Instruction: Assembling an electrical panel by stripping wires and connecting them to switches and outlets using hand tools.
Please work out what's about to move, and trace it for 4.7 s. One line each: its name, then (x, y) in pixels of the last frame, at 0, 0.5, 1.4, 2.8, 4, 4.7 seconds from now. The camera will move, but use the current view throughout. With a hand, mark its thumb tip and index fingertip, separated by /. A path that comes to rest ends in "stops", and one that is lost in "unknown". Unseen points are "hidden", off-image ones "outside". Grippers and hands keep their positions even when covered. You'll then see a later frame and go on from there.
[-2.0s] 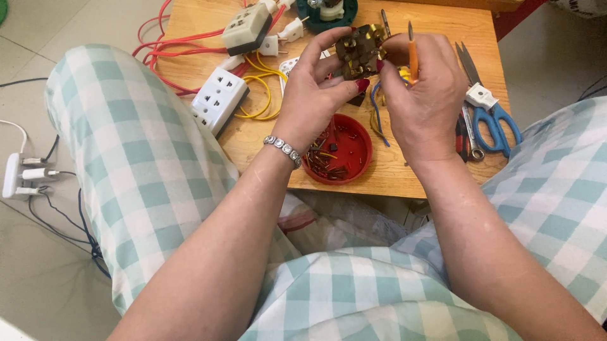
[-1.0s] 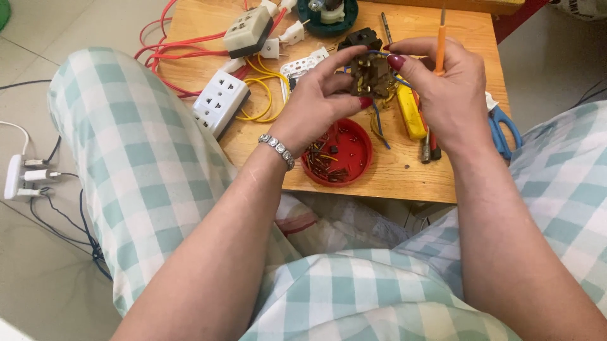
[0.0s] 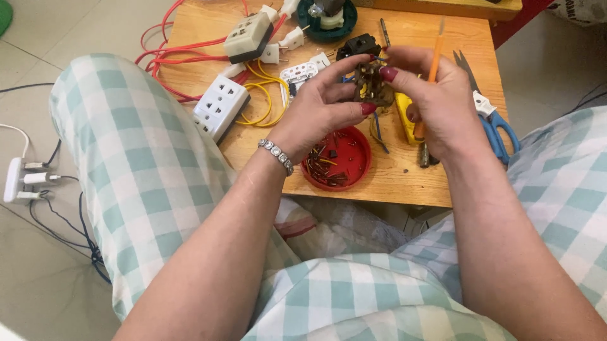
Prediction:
brown translucent socket block: (374, 83) (361, 65) (361, 72) (364, 73) (354, 87) (442, 65)
thin orange screwdriver: (432, 74) (418, 83) (413, 81) (415, 77) (405, 85) (466, 103)
left hand: (360, 114)/(369, 58) (355, 100)/(354, 40) (351, 82)/(352, 51) (349, 75)/(351, 53) (344, 66)/(346, 70) (269, 50)/(290, 53)
right hand: (390, 75)/(392, 53) (379, 76)/(373, 73) (378, 72)/(372, 66) (390, 61)/(376, 76) (366, 87)/(365, 69) (458, 68)/(451, 68)

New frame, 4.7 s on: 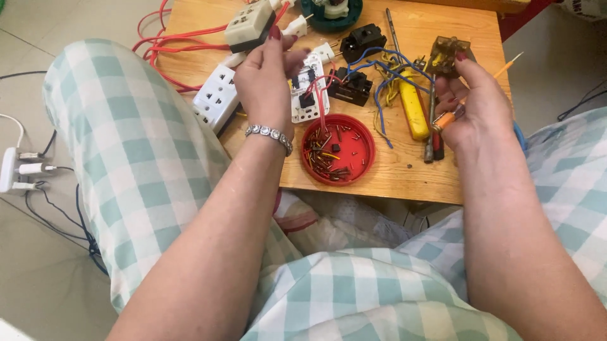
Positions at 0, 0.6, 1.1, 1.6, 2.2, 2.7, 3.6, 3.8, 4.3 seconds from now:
brown translucent socket block: (449, 57) (462, 70) (372, 73) (304, 46) (324, 52) (336, 61) (396, 124) (409, 139) (405, 141)
thin orange screwdriver: (471, 97) (494, 105) (424, 100) (488, 76) (432, 88) (430, 136) (439, 89) (467, 84) (457, 84)
yellow and red screwdriver: (412, 104) (412, 104) (412, 104) (412, 104) (413, 89) (415, 93) (414, 87) (420, 87) (413, 75)
left hand: (272, 38)/(293, 42) (290, 38)/(304, 43) (351, 56)/(345, 54) (289, 36)/(300, 53) (309, 43)/(309, 47) (322, 47)/(323, 51) (400, 125)/(400, 114) (410, 140)/(400, 131) (409, 107)/(411, 92)
right hand: (465, 60)/(458, 60) (485, 73)/(481, 70) (396, 79)/(387, 74) (459, 92)/(464, 97) (401, 108)/(434, 105) (409, 157)/(416, 173) (410, 118)/(427, 97) (435, 102)/(453, 97) (433, 98)/(434, 94)

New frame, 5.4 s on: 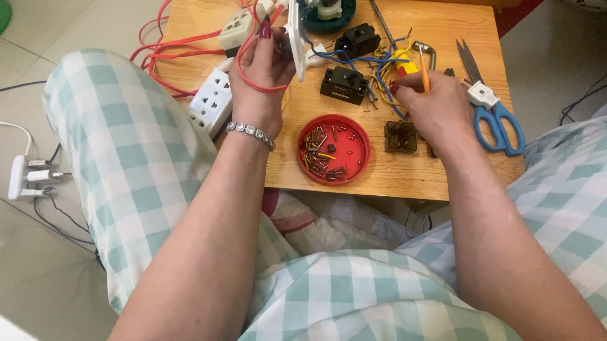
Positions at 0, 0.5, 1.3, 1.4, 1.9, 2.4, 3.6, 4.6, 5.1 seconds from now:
thin orange screwdriver: (425, 78) (422, 78) (389, 105) (388, 105) (383, 102) (380, 110) (389, 108) (386, 107) (352, 71)
white outlet plate with red wires: (295, 36) (289, 30) (362, 64) (362, 65) (353, 68) (345, 81) (365, 63) (321, 47) (314, 52)
bunch of blue and yellow wires: (387, 66) (385, 65) (390, 53) stops
left hand: (264, 32)/(281, 32) (262, 38)/(277, 34) (336, 53)/(348, 45) (336, 51)/(347, 46) (317, 63)/(323, 57) (310, 59)/(317, 45) (307, 42)/(319, 41) (314, 63)/(266, 15) (290, 56)/(283, 42)
right hand: (403, 94)/(402, 89) (398, 93)/(393, 85) (371, 82)/(360, 77) (368, 84)/(362, 80) (358, 85)/(345, 84) (357, 89)/(344, 86) (384, 68)/(363, 67) (381, 110)/(372, 93) (364, 83)/(354, 58)

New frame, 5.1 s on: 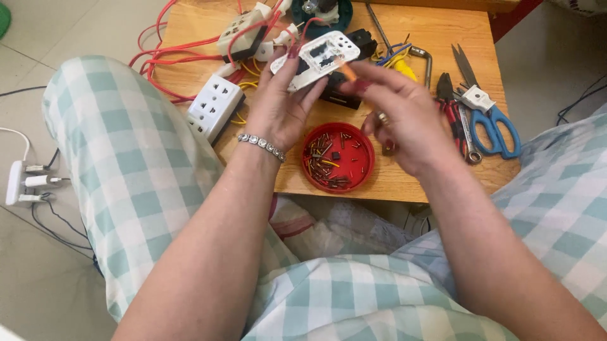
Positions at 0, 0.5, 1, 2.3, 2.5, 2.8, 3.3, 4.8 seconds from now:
thin orange screwdriver: (353, 78) (338, 92) (335, 99) (339, 99) (340, 98) (343, 104) (336, 103) (345, 98)
white outlet plate with red wires: (316, 60) (327, 74) (325, 76) (321, 76) (321, 73) (323, 70) (321, 74) (316, 72)
left hand: (292, 62)/(285, 48) (292, 77)/(296, 72) (292, 73)/(293, 74) (293, 74)/(290, 70) (295, 71)/(301, 66) (298, 70)/(302, 61) (295, 73)/(290, 64) (289, 75)/(296, 68)
right hand: (364, 90)/(354, 65) (352, 110)/(339, 87) (349, 113)/(337, 91) (351, 113)/(341, 93) (352, 106)/(338, 94) (354, 109)/(342, 103) (345, 116)/(336, 99) (350, 104)/(344, 92)

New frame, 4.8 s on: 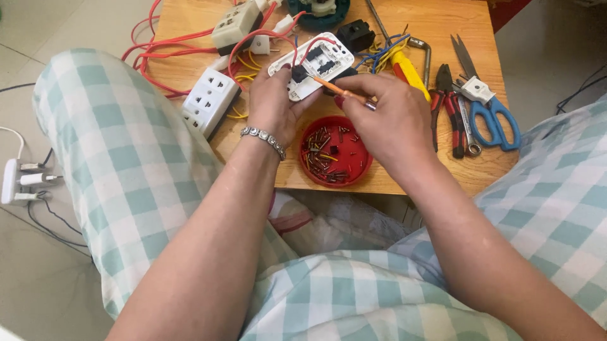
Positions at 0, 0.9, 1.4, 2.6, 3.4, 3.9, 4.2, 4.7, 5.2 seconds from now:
thin orange screwdriver: (341, 92) (334, 97) (328, 95) (333, 97) (329, 96) (330, 93) (330, 93) (330, 93) (335, 96)
left hand: (285, 70)/(291, 62) (282, 67)/(287, 59) (281, 66)/(286, 60) (278, 68)/(276, 66) (277, 63)/(275, 63) (278, 64)/(276, 63) (278, 64)/(276, 62) (278, 63)/(276, 63) (279, 70)/(286, 63)
right hand: (347, 98)/(340, 86) (349, 100)/(336, 102) (346, 110)/(329, 102) (349, 99)/(333, 95) (348, 104)/(334, 95) (349, 100)/(336, 91) (350, 101)/(337, 92) (349, 101)/(336, 92) (339, 109)/(334, 94)

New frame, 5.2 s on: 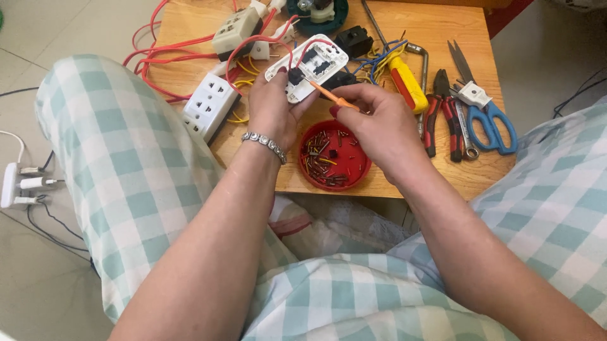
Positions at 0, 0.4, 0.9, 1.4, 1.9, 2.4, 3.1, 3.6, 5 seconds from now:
thin orange screwdriver: (335, 99) (321, 95) (336, 104) (332, 103) (352, 122) (347, 131) (355, 132) (350, 127) (359, 133)
white outlet plate with red wires: (307, 67) (304, 72) (310, 74) (313, 74) (325, 85) (325, 99) (324, 98) (323, 93) (330, 91)
left hand: (279, 72)/(286, 65) (278, 71)/(272, 66) (284, 74)/(281, 70) (289, 74)/(286, 69) (302, 86)/(296, 79) (307, 100)/(303, 89) (302, 98)/(299, 82) (303, 97)/(299, 78) (309, 92)/(309, 73)
right hand: (339, 111)/(334, 96) (343, 113)/(325, 96) (344, 120)/(338, 101) (345, 113)/(336, 110) (372, 135)/(351, 139) (372, 146)/(356, 143) (361, 147)/(356, 132) (370, 138)/(356, 148) (361, 150)/(356, 134)

